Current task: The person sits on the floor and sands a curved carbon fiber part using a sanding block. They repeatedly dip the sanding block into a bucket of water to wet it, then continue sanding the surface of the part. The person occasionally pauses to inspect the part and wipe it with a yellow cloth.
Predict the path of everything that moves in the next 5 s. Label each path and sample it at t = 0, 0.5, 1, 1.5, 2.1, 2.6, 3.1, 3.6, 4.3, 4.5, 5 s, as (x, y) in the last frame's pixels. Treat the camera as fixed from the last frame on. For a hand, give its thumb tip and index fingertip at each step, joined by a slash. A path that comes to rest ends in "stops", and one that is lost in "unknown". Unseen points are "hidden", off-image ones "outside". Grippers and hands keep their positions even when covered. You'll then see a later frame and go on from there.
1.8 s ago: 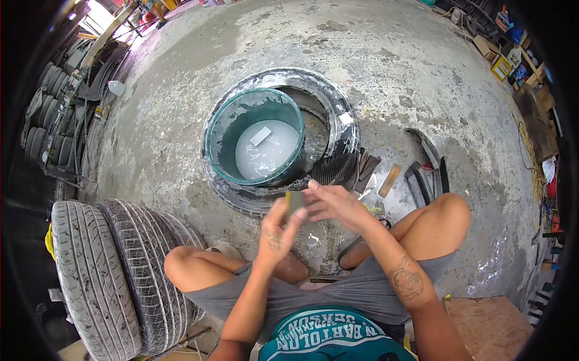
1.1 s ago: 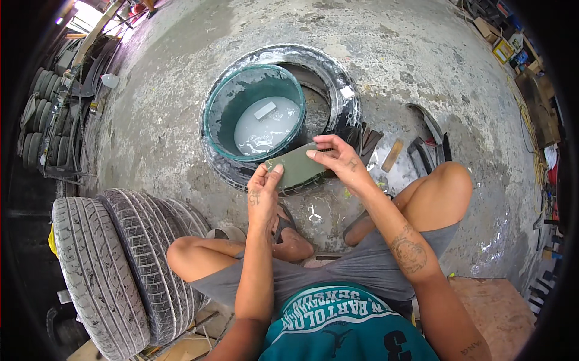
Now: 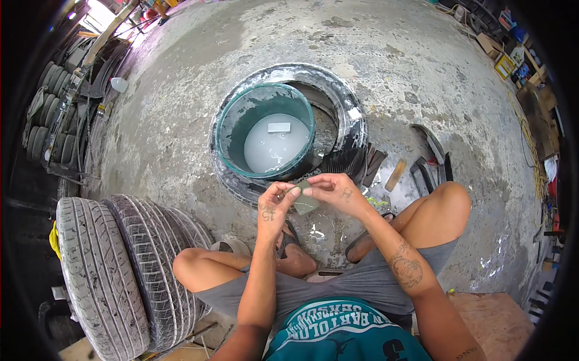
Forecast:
sanding block wrapped in green sandpaper: (305, 196) (297, 198) (287, 199) (296, 183) (373, 146) (325, 123) (316, 152) (267, 137) (293, 123) (315, 133) (325, 183)
left hand: (297, 191)/(296, 188) (287, 193)/(285, 193) (288, 187)/(285, 186) (298, 175)/(296, 174) (385, 150)/(378, 145) (329, 118)/(332, 121) (320, 143)/(326, 137) (272, 130)/(275, 134) (296, 120)/(302, 121) (323, 126)/(327, 130) (336, 194)/(337, 179)
right hand: (308, 190)/(307, 184) (303, 198)/(308, 199) (297, 202)/(300, 202) (309, 191)/(306, 191) (390, 160)/(396, 166) (344, 129)/(344, 125) (334, 143)/(334, 139) (337, 196)/(342, 188) (334, 193)/(331, 179) (322, 191)/(322, 182) (368, 157)/(362, 148)

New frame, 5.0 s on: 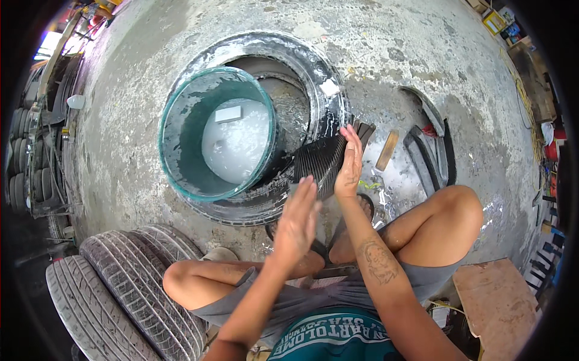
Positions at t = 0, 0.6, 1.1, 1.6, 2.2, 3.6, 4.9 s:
sanding block wrapped in green sandpaper: (299, 192) hidden hidden (302, 194) (295, 163) hidden (294, 190)
curved black carbon fiber part: (320, 162) (316, 177) (342, 156) (333, 163) (336, 161) (340, 153) (332, 162)
left hand: (315, 204)/(315, 185) (351, 171)/(343, 148) (314, 143)/(310, 124) (325, 203)/(313, 186) (314, 171)/(309, 155) (315, 171)/(307, 156) (307, 198)/(306, 181)
right hand: (352, 143)/(342, 130) (364, 152)/(349, 143) (354, 142)/(349, 134) (340, 140)/(349, 134) (342, 135)/(347, 133) (347, 129)/(348, 130) (346, 133)/(351, 131)

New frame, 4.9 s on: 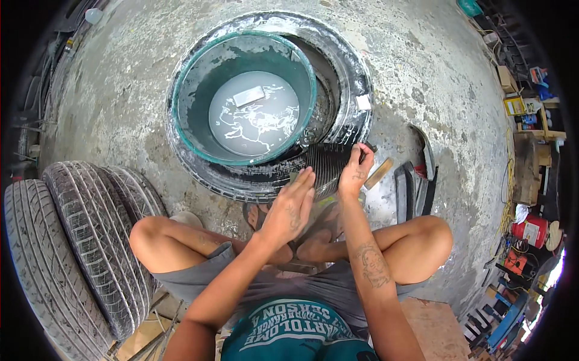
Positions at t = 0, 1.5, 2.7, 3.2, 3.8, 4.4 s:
sanding block wrapped in green sandpaper: (298, 180) hidden (313, 188) (314, 175) (315, 161) (322, 163)
curved black carbon fiber part: (327, 165) (327, 164) (336, 166) (336, 164) (341, 162) (342, 161)
left hand: (309, 191)/(311, 176) (305, 175)/(308, 164) (326, 202)/(329, 182) (321, 149)/(324, 142) (331, 174)/(330, 159) (336, 175)/(335, 162)

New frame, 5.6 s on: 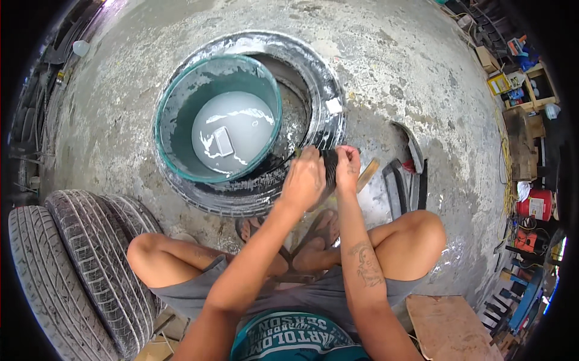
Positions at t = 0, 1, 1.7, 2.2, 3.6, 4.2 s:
sanding block wrapped in green sandpaper: (302, 153) (302, 173) (304, 174) (291, 176) hidden hidden
left hand: (320, 163)/(317, 157) (321, 185)/(317, 170) (321, 189)/(317, 176) (309, 180)/(306, 169) (307, 209)/(307, 190) (300, 212)/(305, 194)

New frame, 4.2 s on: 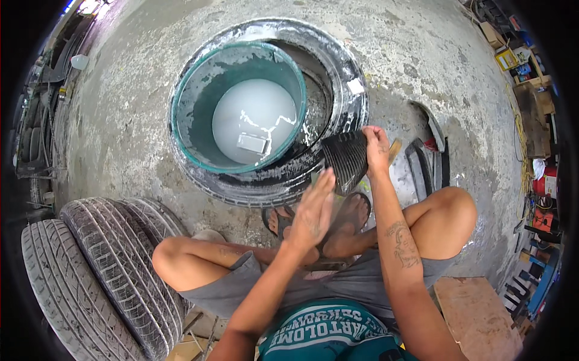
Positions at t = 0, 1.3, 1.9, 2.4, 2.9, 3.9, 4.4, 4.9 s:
sanding block wrapped in green sandpaper: hidden hidden (322, 179) (324, 165) (334, 185) hidden hidden hidden
curved black carbon fiber part: (345, 159) (349, 158) (346, 158) (343, 152) (338, 155) (335, 151) (342, 149) (350, 158)
left hand: (329, 196)/(332, 177) (334, 177)/(332, 161) (336, 193)/(336, 175) (340, 182)/(337, 161) (351, 200)/(354, 177) (366, 174)/(365, 153) (357, 173)/(356, 155) (345, 137)/(344, 129)
right hand: (364, 128)/(364, 128) (368, 128)/(368, 129) (363, 129)/(364, 130) (360, 126)/(362, 128) (379, 126)/(365, 129) (397, 147)/(375, 138) (399, 141)/(376, 134) (375, 130)/(368, 127)

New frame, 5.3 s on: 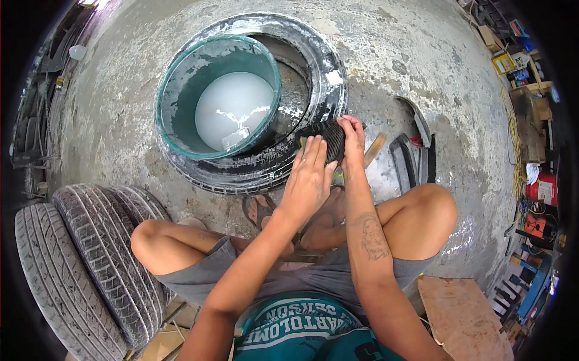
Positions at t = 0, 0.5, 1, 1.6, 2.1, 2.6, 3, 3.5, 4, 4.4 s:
sanding block wrapped in green sandpaper: (307, 143) (313, 161) hidden hidden hidden hidden hidden (320, 129) (325, 146) (324, 98)
curved black carbon fiber part: (327, 142) (326, 146) (330, 135) (314, 132) (324, 137) (310, 141) (307, 143) (309, 142) (320, 142) (328, 152)
left hand: (331, 167)/(321, 142) (355, 191)/(327, 157) (339, 142)/(318, 121) (342, 151)/(326, 127) (361, 162)/(342, 134) (353, 167)/(333, 136) (354, 158)/(333, 129) (356, 160)/(331, 130) (354, 177)/(335, 148) (347, 98)/(332, 87)
right hand: (338, 119)/(342, 118) (345, 120)/(348, 118) (333, 119)/(337, 118) (328, 114)/(330, 116) (361, 126)/(355, 125) (370, 138)/(357, 130) (371, 135)/(355, 126) (379, 132)/(358, 122) (386, 142)/(365, 130) (364, 120)/(351, 115)

